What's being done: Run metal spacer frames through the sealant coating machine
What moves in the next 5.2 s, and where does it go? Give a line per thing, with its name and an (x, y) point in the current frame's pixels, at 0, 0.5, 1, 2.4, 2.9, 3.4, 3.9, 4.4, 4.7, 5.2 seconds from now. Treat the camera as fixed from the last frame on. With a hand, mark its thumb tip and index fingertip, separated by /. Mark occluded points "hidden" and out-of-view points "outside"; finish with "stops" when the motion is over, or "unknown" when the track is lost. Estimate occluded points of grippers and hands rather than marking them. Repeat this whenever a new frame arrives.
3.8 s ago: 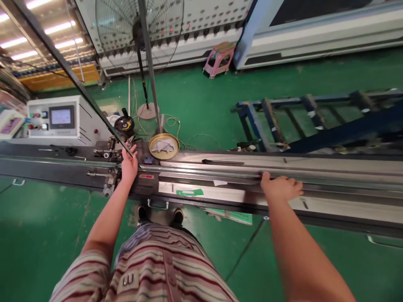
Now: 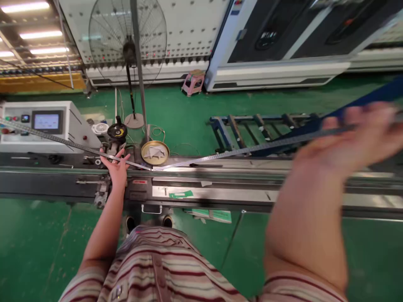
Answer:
rectangular metal spacer frame: (183, 164) (188, 172) (145, 169) (166, 153) (113, 156) (66, 158) (78, 197) outside outside outside
left hand: (125, 159)/(103, 151) (177, 157)/(163, 143) (141, 157)/(133, 143) unknown

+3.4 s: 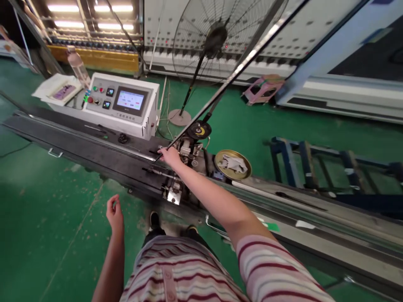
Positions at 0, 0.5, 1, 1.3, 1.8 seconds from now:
rectangular metal spacer frame: (173, 143) (253, 213) outside outside hidden
left hand: (118, 200)/(117, 196) (124, 264)/(119, 253) unknown
right hand: (163, 151)/(159, 153) (231, 220)/(220, 223) unknown

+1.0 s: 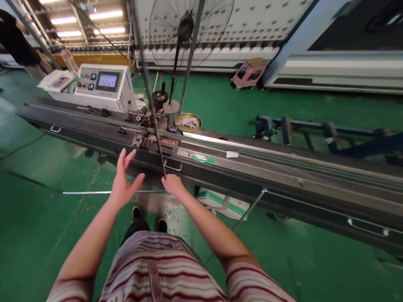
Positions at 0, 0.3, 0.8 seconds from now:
rectangular metal spacer frame: (131, 147) (125, 183) (85, 193)
left hand: (141, 175)/(126, 151) (116, 179)/(87, 166) (52, 188)/(33, 181)

